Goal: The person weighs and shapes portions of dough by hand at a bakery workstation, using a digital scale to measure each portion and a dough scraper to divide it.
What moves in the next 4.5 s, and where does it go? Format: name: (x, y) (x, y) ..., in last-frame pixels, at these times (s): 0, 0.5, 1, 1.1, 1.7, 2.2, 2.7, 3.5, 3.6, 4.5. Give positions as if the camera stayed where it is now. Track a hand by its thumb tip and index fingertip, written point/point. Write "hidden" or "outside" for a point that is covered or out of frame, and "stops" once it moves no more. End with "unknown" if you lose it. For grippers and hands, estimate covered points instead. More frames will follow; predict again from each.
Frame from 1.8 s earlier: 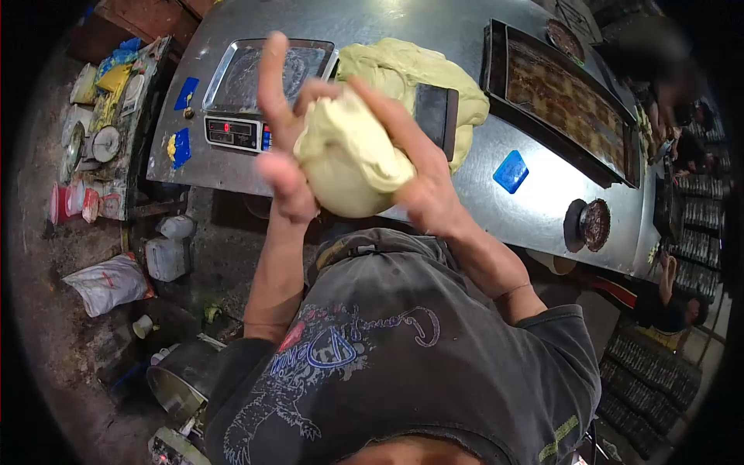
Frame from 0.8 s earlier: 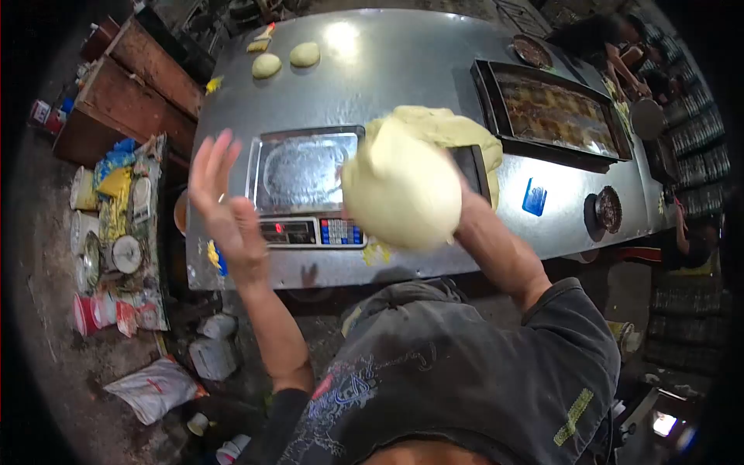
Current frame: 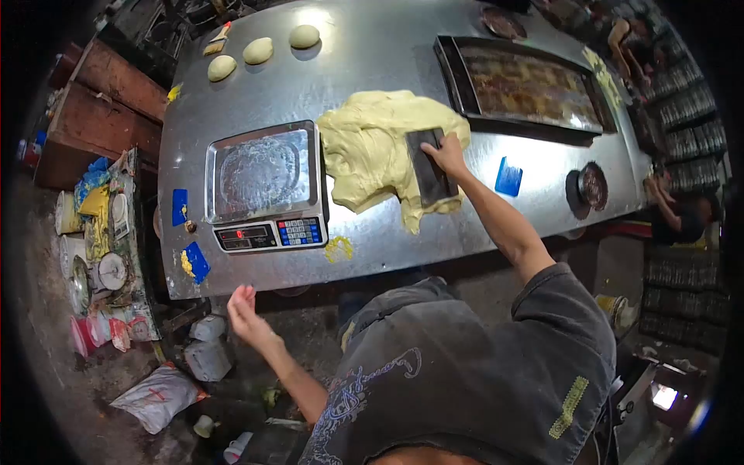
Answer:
dark metal dough scraper: (431, 166) (394, 190) (518, 183) (523, 195) (395, 203) (406, 212) (450, 213) (365, 215) (376, 217) (445, 167)
pale yellow dough ball: hidden hidden hidden hidden (422, 236) (309, 189) (254, 170) stops
left hand: (235, 296)/(242, 286) (402, 229)/(404, 224) (464, 206)/(462, 175) (459, 199)/(461, 173) (436, 262)/(437, 243) (319, 202)/(242, 200) (375, 201)/(371, 189) (353, 253)/(353, 251) (340, 261)/(345, 257) (360, 196)/(363, 191)
right hand: (421, 146)/(442, 140) (401, 201)/(405, 187) (527, 170)/(522, 167) (529, 188)/(530, 179) (404, 209)/(398, 191) (400, 206)/(406, 193) (456, 200)/(454, 200) (360, 220)/(360, 204) (365, 217)/(364, 201) (443, 155)/(447, 148)

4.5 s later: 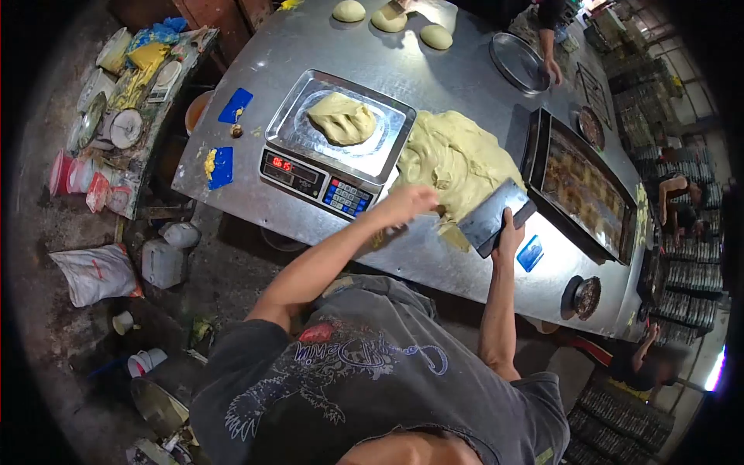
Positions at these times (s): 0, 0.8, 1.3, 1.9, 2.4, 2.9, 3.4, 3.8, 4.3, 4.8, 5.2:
dark metal dough scraper: (496, 217) (332, 150) (500, 206) (453, 226) (454, 210) (466, 196) (471, 190) stops
pale yellow dough ball: (341, 119) (341, 119) (341, 119) (341, 119) (341, 119) (341, 119) (342, 113) (380, 113) (435, 222) (483, 270) (467, 272)
left hand: (434, 203)/(434, 199) (320, 85)/(320, 85) (458, 196)/(459, 160) (394, 271)/(390, 260) (390, 241)/(390, 230) (349, 177)/(350, 168) (344, 171)/(339, 156) (358, 146)/(352, 144) (461, 210)/(469, 198) (472, 264)/(501, 277) (438, 275)/(434, 267)
right hand: (507, 209)/(510, 205) (320, 131)/(334, 120) (515, 199)/(521, 195) (471, 226)/(470, 219) (464, 202)/(465, 198) (453, 160)/(463, 150) (325, 129)/(328, 118) (417, 89)/(397, 90) (461, 257)/(450, 224) (537, 252)/(520, 254) (478, 268)/(471, 274)

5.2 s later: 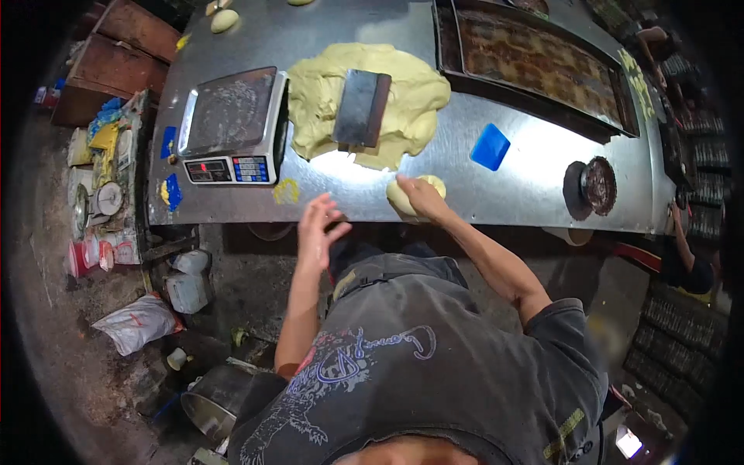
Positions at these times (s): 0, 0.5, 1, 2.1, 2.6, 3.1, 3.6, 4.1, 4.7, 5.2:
dark metal dough scraper: (363, 108) (363, 108) (363, 108) (363, 108) (363, 108) (361, 108) (349, 115) (414, 159) (295, 117) (337, 120)
pale yellow dough ball: (415, 194) (335, 164) (287, 146) (305, 213) outside (259, 12) stops
left hand: (321, 203)/(327, 197) (269, 144)/(299, 140) (182, 147)/(207, 139) (155, 185)/(166, 183) (96, 187)/(103, 175) (135, 214)/(140, 206) (316, 161)/(308, 119) (326, 128)/(325, 111) (324, 177)/(319, 158) (277, 146)/(267, 116)
right hand: (396, 181)/(401, 193) (313, 122)/(298, 135) (217, 116)/(228, 111) (158, 162)/(185, 149) (145, 16)/(150, 4) (384, 101)/(394, 122) (350, 122)/(367, 111) (419, 152)/(426, 145) (304, 127)/(309, 113) (317, 151)/(314, 133)

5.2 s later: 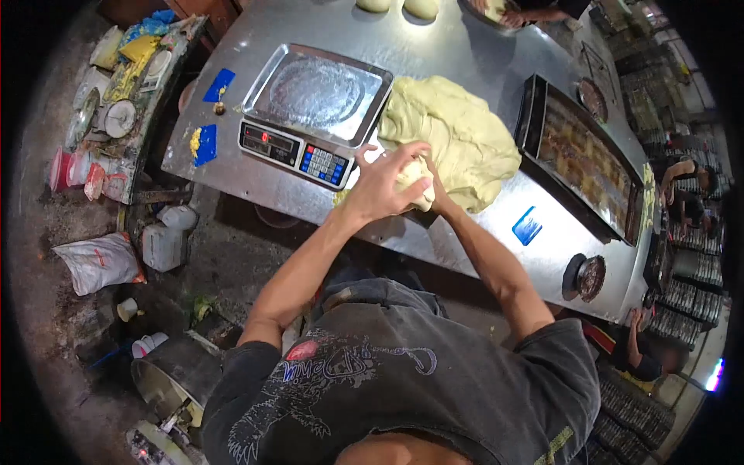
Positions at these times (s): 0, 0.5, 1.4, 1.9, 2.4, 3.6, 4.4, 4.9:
dark metal dough scraper: (442, 163) (492, 195) (399, 198) (442, 160) (490, 208) (455, 165) (490, 163) (461, 158)
pale yellow dough ball: (413, 180) (309, 88) stops
left hand: (428, 186)/(428, 149) (354, 115)/(344, 104) (372, 192)/(363, 188) (287, 127)/(271, 105) (322, 81)/(310, 65) (329, 148)/(304, 118) (408, 169)/(414, 154) (292, 124)/(292, 121)
right hand: (405, 180)/(406, 161) (505, 190)/(507, 184) (400, 190)/(403, 182) (448, 149)/(450, 145) (505, 203)/(506, 200) (460, 152)/(461, 150) (496, 151)/(503, 146) (312, 123)/(301, 103)

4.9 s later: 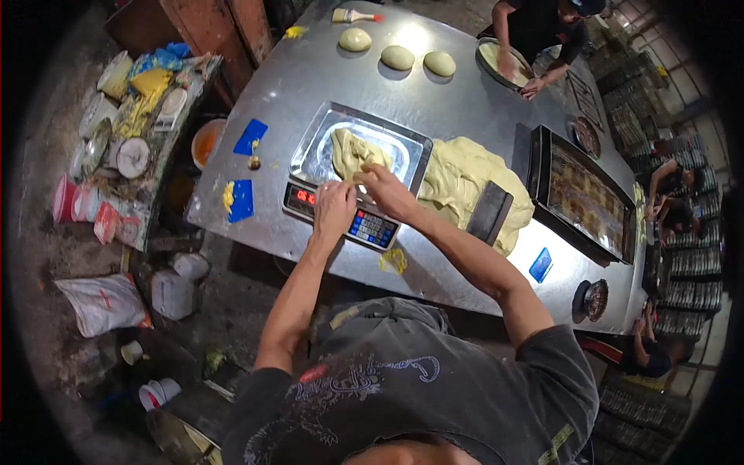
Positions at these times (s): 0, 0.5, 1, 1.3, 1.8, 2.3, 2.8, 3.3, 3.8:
pale yellow dough ball: (358, 155) (363, 154) (467, 170) (445, 246) (494, 276) (495, 287) (562, 274) (545, 265) (474, 291)
left hand: (353, 192)/(350, 189) (370, 194)/(370, 181) (416, 179)/(420, 172) (433, 215)/(453, 217) (438, 278)/(416, 260) (447, 280)/(430, 254) (486, 306)/(488, 298) (449, 257)/(446, 247) (475, 274)/(478, 271)
right hand: (370, 192)/(361, 172) (378, 145)/(367, 145) (476, 192)/(475, 175) (488, 248)/(474, 235) (523, 253)/(502, 254) (524, 266)/(505, 265) (573, 277)/(566, 273) (551, 272)/(545, 271) (507, 289)/(494, 284)

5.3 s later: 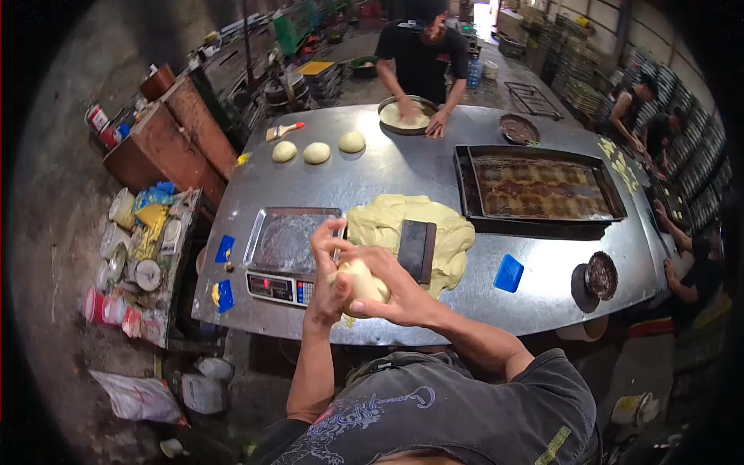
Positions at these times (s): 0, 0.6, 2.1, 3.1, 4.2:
dark metal dough scraper: (416, 251) (416, 251) (402, 254) (486, 263) (467, 292)
pale yellow dough ball: (360, 286) (377, 319) (295, 174) stops
pale yellow dough portion: hidden hidden hidden (443, 269) (415, 317)
left hand: (336, 280)/(342, 237) (350, 292)/(348, 289) (332, 246)/(343, 248) (450, 272)/(448, 262) (423, 330)/(409, 302)
right hand: (352, 312)/(347, 255) (339, 289)/(319, 267) (401, 264)/(412, 257) (483, 267)/(485, 258) (460, 293)/(462, 285)

